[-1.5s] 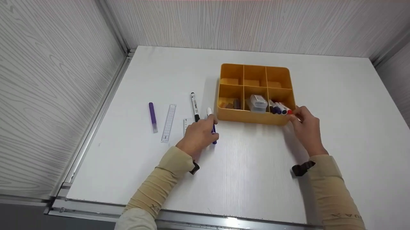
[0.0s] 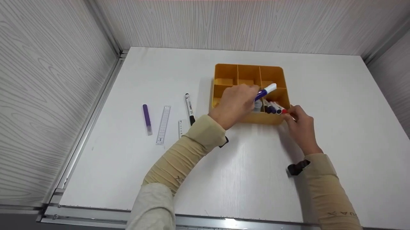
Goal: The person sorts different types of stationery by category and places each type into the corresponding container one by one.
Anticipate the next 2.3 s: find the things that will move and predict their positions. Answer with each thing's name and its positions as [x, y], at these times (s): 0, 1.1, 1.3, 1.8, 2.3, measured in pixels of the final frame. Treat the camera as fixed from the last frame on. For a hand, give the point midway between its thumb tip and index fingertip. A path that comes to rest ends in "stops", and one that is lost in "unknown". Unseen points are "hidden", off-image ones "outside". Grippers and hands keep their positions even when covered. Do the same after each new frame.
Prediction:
blue and white marker: [263, 93] hidden hidden hidden [270, 105]
left hand: [253, 94] [278, 106] [278, 108] [279, 106] [243, 83]

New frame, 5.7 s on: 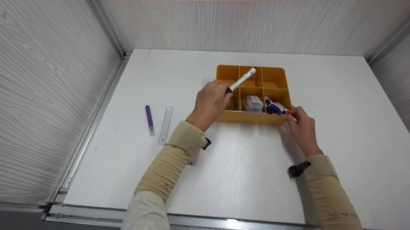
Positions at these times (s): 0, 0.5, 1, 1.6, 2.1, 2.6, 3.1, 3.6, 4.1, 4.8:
white marker with black cap: [240, 81] [269, 88] hidden hidden hidden hidden [276, 106] stops
pink patterned ruler: [193, 161] [193, 161] [193, 161] [193, 161] [193, 161] [193, 161] [193, 161] [193, 161] [193, 161] [196, 147]
left hand: [228, 89] [256, 88] [273, 95] [282, 104] [282, 107] [281, 103] [250, 87] [212, 97] [196, 126] [196, 140]

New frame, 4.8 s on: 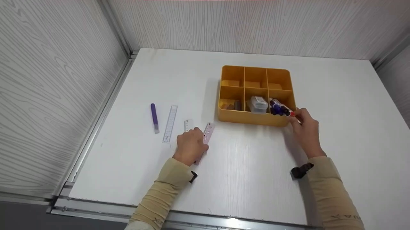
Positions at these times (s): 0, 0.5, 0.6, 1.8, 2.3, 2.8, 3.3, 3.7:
pink patterned ruler: [204, 142] [205, 141] [205, 141] [204, 114] [214, 90] [225, 81] [232, 81] [237, 82]
left hand: [200, 139] [200, 140] [200, 140] [201, 113] [209, 94] [215, 87] [220, 87] [227, 86]

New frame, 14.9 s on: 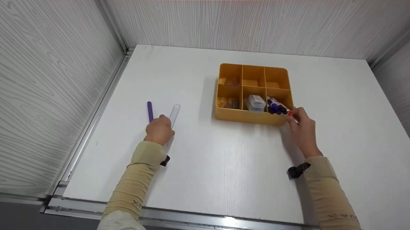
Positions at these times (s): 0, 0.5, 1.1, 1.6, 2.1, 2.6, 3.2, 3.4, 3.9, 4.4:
clear ruler with purple markings: [172, 121] [173, 121] [176, 117] [182, 112] [193, 129] [194, 127] [195, 112] [195, 105] [207, 86] [218, 80]
left hand: [165, 124] [166, 124] [169, 126] [173, 123] [183, 129] [186, 133] [186, 119] [186, 113] [196, 94] [208, 84]

